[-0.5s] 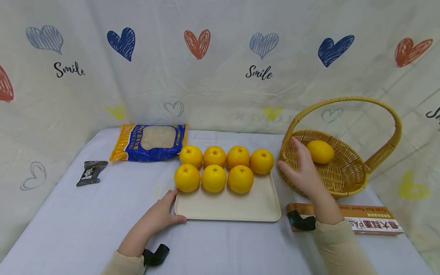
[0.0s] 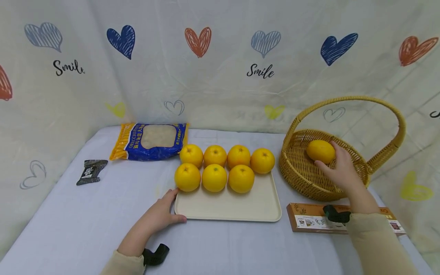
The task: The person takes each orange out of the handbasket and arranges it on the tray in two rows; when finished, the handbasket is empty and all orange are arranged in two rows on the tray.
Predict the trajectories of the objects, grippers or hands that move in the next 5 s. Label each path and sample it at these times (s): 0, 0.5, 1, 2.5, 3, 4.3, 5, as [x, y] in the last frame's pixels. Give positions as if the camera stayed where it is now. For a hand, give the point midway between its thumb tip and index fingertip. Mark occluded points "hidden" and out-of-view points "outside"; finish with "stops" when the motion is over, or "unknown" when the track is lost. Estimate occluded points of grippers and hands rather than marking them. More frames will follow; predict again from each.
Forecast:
orange: [321, 151] [320, 152] [319, 152] [319, 157] [321, 158] [279, 171] [270, 181]
right hand: [332, 150] [330, 152] [328, 153] [330, 155] [330, 156] [287, 170] [280, 180]

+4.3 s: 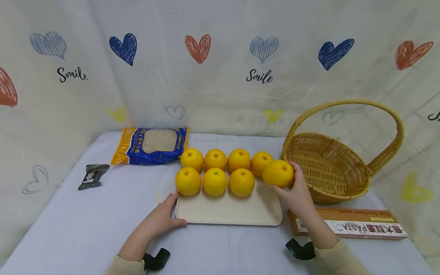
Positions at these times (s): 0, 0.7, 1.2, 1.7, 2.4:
orange: [278, 174] [270, 184] stops
right hand: [287, 173] [280, 183] [277, 184] [276, 183] [280, 181]

